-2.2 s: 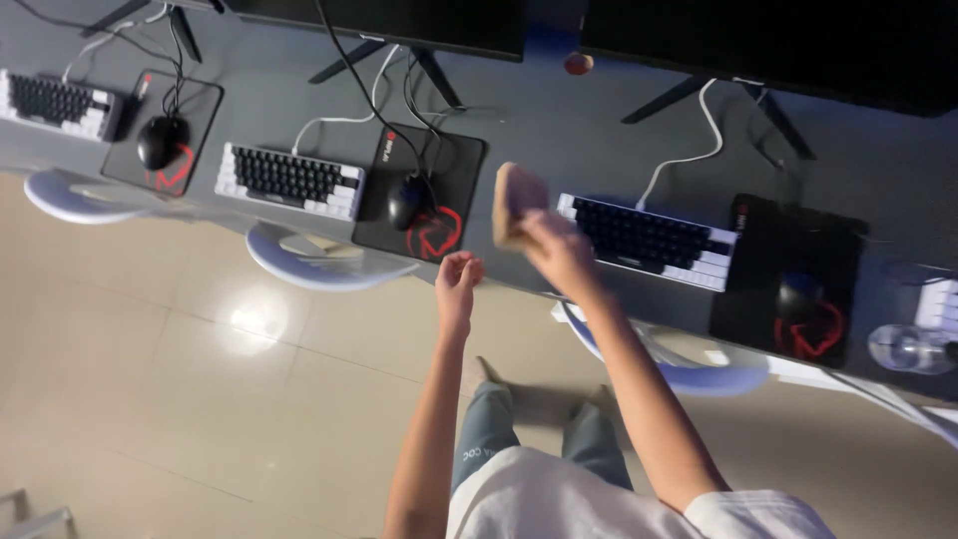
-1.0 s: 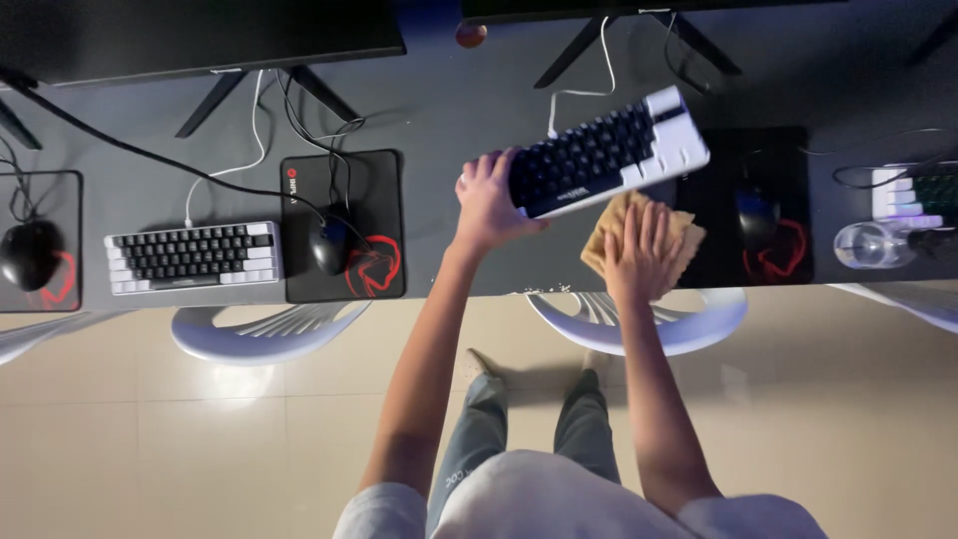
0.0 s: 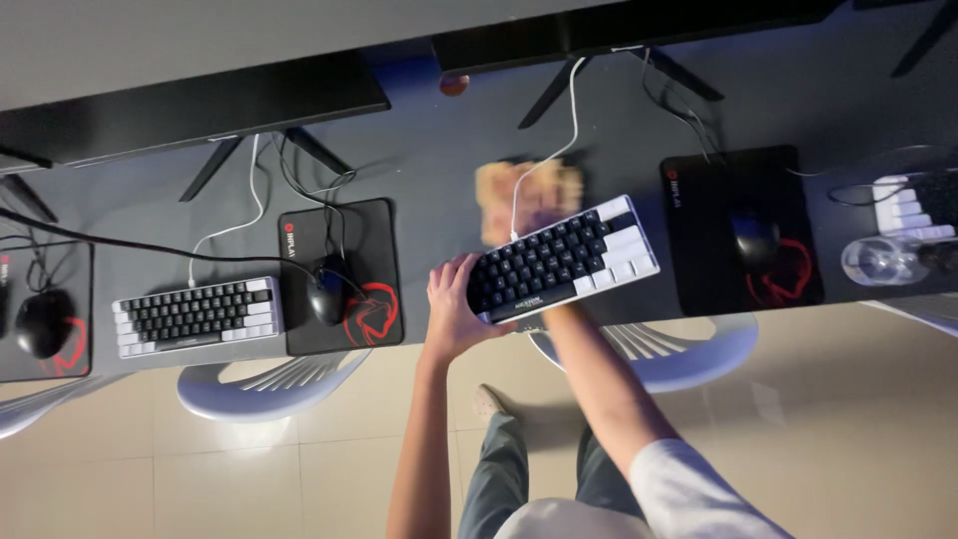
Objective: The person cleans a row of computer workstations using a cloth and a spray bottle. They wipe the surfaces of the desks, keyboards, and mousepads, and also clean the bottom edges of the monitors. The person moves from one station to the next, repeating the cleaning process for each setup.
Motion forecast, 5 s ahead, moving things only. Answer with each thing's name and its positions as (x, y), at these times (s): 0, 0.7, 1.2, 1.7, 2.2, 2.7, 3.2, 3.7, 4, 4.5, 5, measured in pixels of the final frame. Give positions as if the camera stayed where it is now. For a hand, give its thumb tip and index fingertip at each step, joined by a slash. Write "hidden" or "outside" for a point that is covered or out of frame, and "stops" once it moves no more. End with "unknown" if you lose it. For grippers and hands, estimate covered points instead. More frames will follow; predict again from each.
tan cleaning cloth: (524, 199) (629, 206) (651, 300) (614, 213) (475, 149) (443, 123) (503, 95) (510, 101) (500, 120) (569, 103) (595, 116)
black and white keyboard: (554, 264) (541, 272) (541, 284) (530, 296) (510, 288) stops
left hand: (508, 325)/(478, 253) (503, 327)/(477, 259) (504, 331)/(481, 263) (497, 330)/(482, 263) (434, 250)/(427, 236) (460, 184)/(437, 150) (507, 148)/(490, 106) (496, 172)/(488, 147) (490, 151)/(476, 124) (543, 155)/(525, 123) (554, 175)/(539, 140)
right hand: (570, 197)/(583, 171) (584, 228)/(597, 198) (634, 306)/(630, 283) (617, 220)/(616, 204) (455, 166)/(453, 138) (431, 149)/(423, 120) (498, 97)/(507, 88) (505, 92)/(524, 84) (480, 150)/(482, 130) (545, 105)/(564, 84) (540, 118)/(553, 107)

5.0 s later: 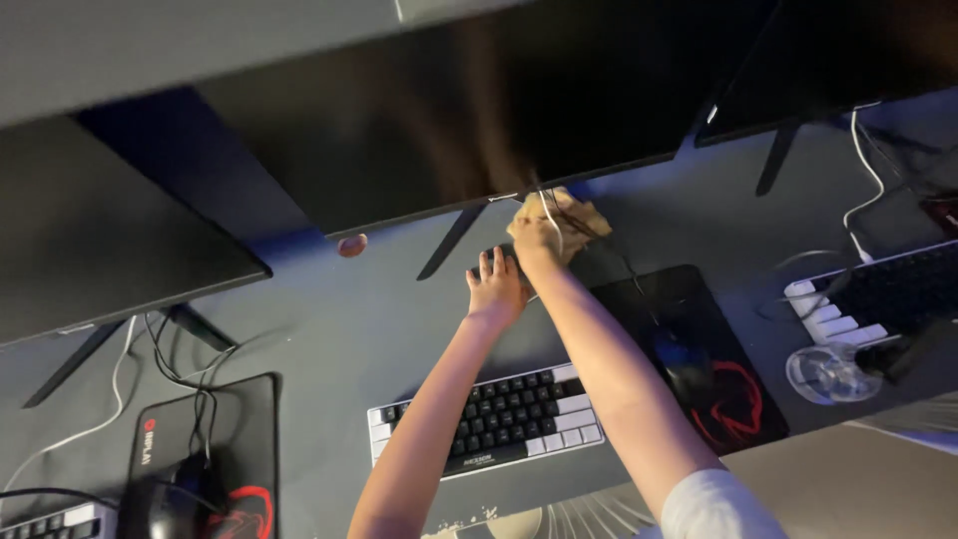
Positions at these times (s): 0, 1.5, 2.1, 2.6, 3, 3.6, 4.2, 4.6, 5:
tan cleaning cloth: (563, 222) (487, 278) (576, 252) (593, 345) (641, 468) (646, 477) (626, 533) (666, 456) (592, 468)
black mousepad with red logo: (684, 362) (684, 362) (684, 362) (684, 362) (625, 414) (688, 445) (670, 400) (618, 453) (546, 521)
black wired mouse: (684, 368) (684, 368) (684, 368) (684, 368) (684, 368) (665, 463) hidden hidden hidden
left hand: (530, 287)/(507, 252) (555, 488)/(525, 380) (557, 481)/(516, 379) (594, 423)/(566, 384) (571, 433)/(512, 409) (588, 431)/(565, 410) (637, 425)/(587, 404) (551, 432)/(521, 420) (510, 462)/(477, 461)
right hand: (505, 230)/(517, 218) (516, 282)/(506, 263) (554, 269)/(547, 237) (608, 325)/(607, 308) (654, 439)/(649, 430) (658, 447)/(645, 444) (620, 498)/(606, 461) (692, 447)/(674, 432) (561, 508)/(542, 472)

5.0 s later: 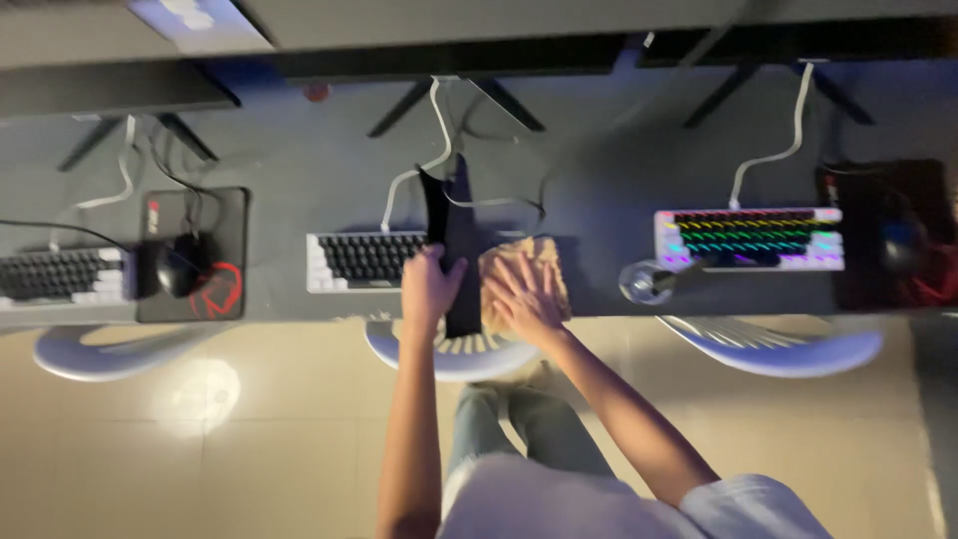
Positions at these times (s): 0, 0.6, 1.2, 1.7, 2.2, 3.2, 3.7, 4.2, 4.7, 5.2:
tan cleaning cloth: (524, 283) (519, 206) (531, 143) (531, 283) (537, 247) (557, 315) (567, 328) (571, 333) (578, 343) (555, 348)
black mousepad with red logo: (452, 247) (411, 193) (445, 171) (449, 204) (468, 221) (517, 256) (519, 255) (516, 260) (525, 262) (554, 266)
black wired mouse: hidden hidden hidden hidden hidden (521, 268) (520, 267) (516, 271) (524, 272) (554, 276)
left hand: (465, 263)/(443, 259) (460, 245)/(443, 237) (482, 233)/(467, 227) (477, 256)/(463, 248) (490, 243)/(475, 236) (479, 288)/(477, 254) (471, 309)/(467, 297) (468, 314)/(467, 305) (480, 318)/(476, 309) (506, 324)/(503, 321)
right hand: (497, 303)/(489, 279) (486, 240)/(486, 208) (505, 152)/(513, 123) (508, 291)/(506, 260) (522, 247)/(511, 219) (562, 292)/(571, 302) (573, 294)/(575, 294) (575, 301)/(578, 301) (575, 309)/(583, 317) (559, 316)/(561, 321)

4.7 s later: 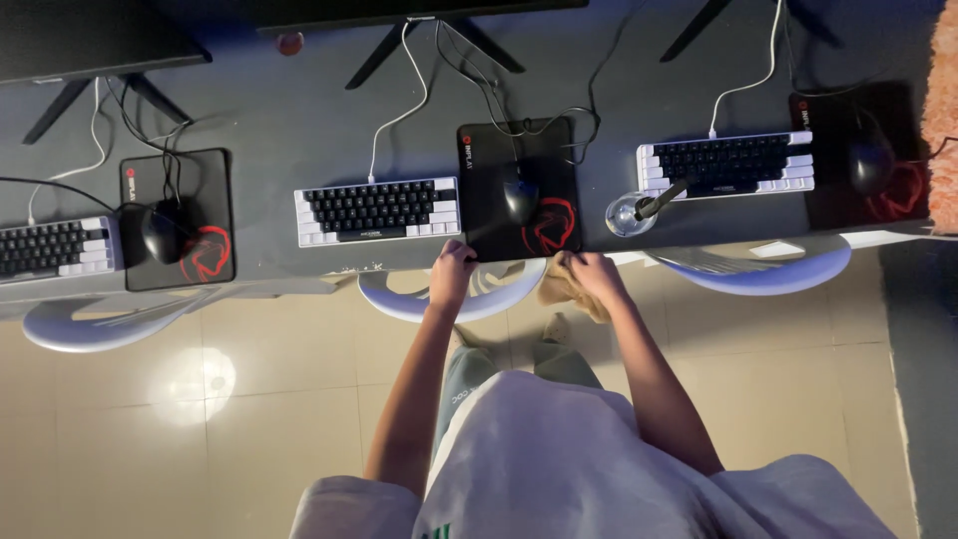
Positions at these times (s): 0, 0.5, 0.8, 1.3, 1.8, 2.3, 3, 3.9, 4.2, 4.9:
tan cleaning cloth: (573, 287) (551, 295) (553, 294) (515, 274) (521, 272) (545, 264) (524, 247) (472, 256) (469, 267) (414, 307)
black and white keyboard: (377, 211) (377, 211) (377, 211) (439, 218) (456, 221) (290, 233) stops
black mousepad with red logo: (519, 190) (548, 196) (556, 192) (425, 207) stops
black wired mouse: (519, 198) (548, 203) (558, 200) (590, 206) stops
clear spray bottle with black trigger: (633, 214) (633, 214) (633, 214) (633, 214) (633, 214) (633, 214) (633, 214) (542, 307) (547, 329) (446, 257)
left hand: (477, 264)/(472, 256) (503, 268)/(500, 265) (508, 268)/(507, 264) (420, 247)/(392, 232) (426, 256)/(375, 237) (454, 255)/(423, 229) (510, 246)/(507, 239) (446, 229)/(456, 218) (446, 241)/(456, 229) (383, 286)/(396, 278)
right hand: (569, 254)/(577, 263) (553, 263)/(556, 269) (561, 262)/(563, 267) (517, 243)/(529, 230) (534, 243)/(543, 228) (559, 235)/(557, 231) (559, 250)/(553, 240) (527, 277)/(518, 270) (521, 305)/(518, 302) (426, 250)/(433, 221)

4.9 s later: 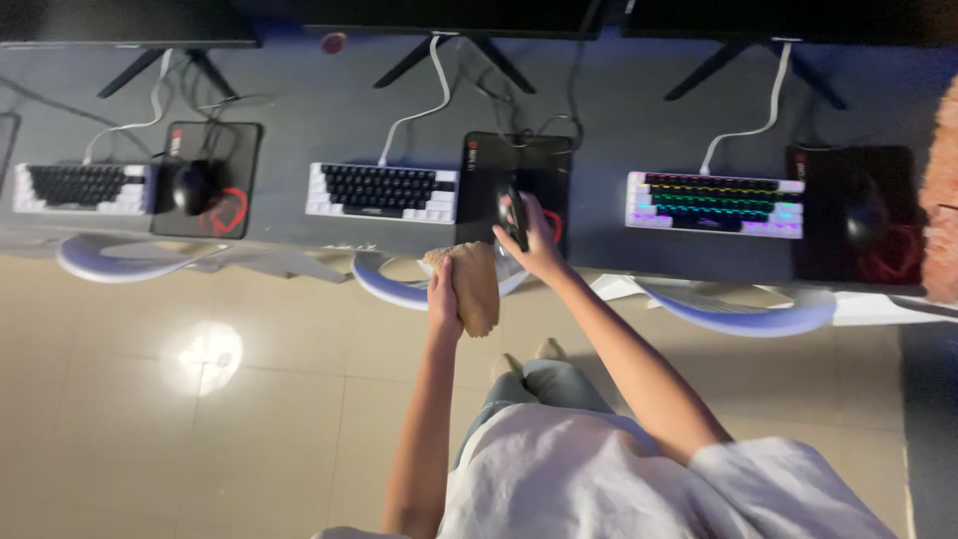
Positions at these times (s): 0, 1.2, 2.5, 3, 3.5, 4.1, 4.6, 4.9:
tan cleaning cloth: (472, 286) (577, 150) (520, 59) (555, 83) (620, 78) (541, 128) (537, 124) (523, 159)
clear spray bottle with black trigger: (512, 240) (442, 175) stops
left hand: (446, 260)/(458, 256) (534, 180)/(521, 169) (516, 120)/(496, 102) (549, 140)/(534, 120) (567, 145)/(558, 122) (545, 168)/(539, 147) (525, 196)/(514, 177) (517, 209)/(513, 193)
right hand: (496, 230)/(508, 203) (582, 145)/(590, 131) (503, 68)/(507, 55) (537, 88)/(547, 74) (603, 73)/(611, 68) (537, 147)/(532, 124) (516, 146)/(515, 122) (509, 171)/(511, 149)

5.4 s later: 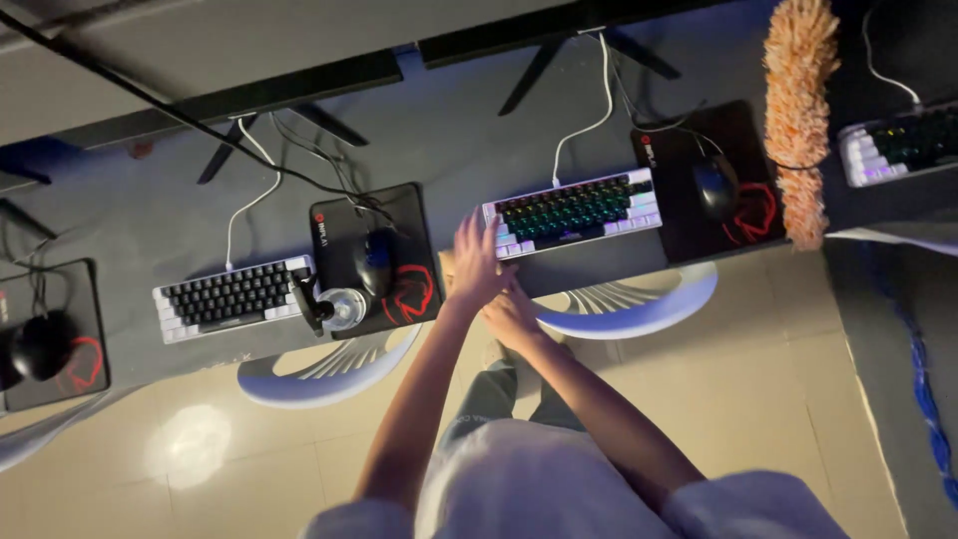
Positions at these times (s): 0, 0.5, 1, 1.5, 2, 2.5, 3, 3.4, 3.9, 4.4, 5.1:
tan cleaning cloth: (454, 269) (564, 266) (486, 258) (528, 125) (555, 109) (501, 120) (517, 75) (522, 62) (569, 77) (550, 69) (580, 228)
RGB backlit keyboard: (572, 213) (565, 208) (519, 160) (464, 206) (471, 206) (464, 216) (447, 222) stops
left hand: (513, 269)/(494, 216) (522, 257)/(498, 196) (482, 249)/(447, 188) (435, 278)/(399, 219) (438, 274)/(417, 210) (478, 228)/(442, 174) (542, 146)/(528, 128) (529, 141)/(521, 127) (537, 153)/(529, 143) (534, 166)/(525, 159) (560, 229)/(557, 222)
right hand: (486, 308)/(479, 287) (558, 292)/(553, 277) (456, 265)/(460, 253) (507, 175)/(510, 143) (549, 152)/(538, 127) (502, 146)/(489, 123) (501, 95)/(502, 70) (503, 68)/(514, 50) (539, 81)/(557, 50) (528, 89)/(530, 64) (565, 259)/(558, 230)

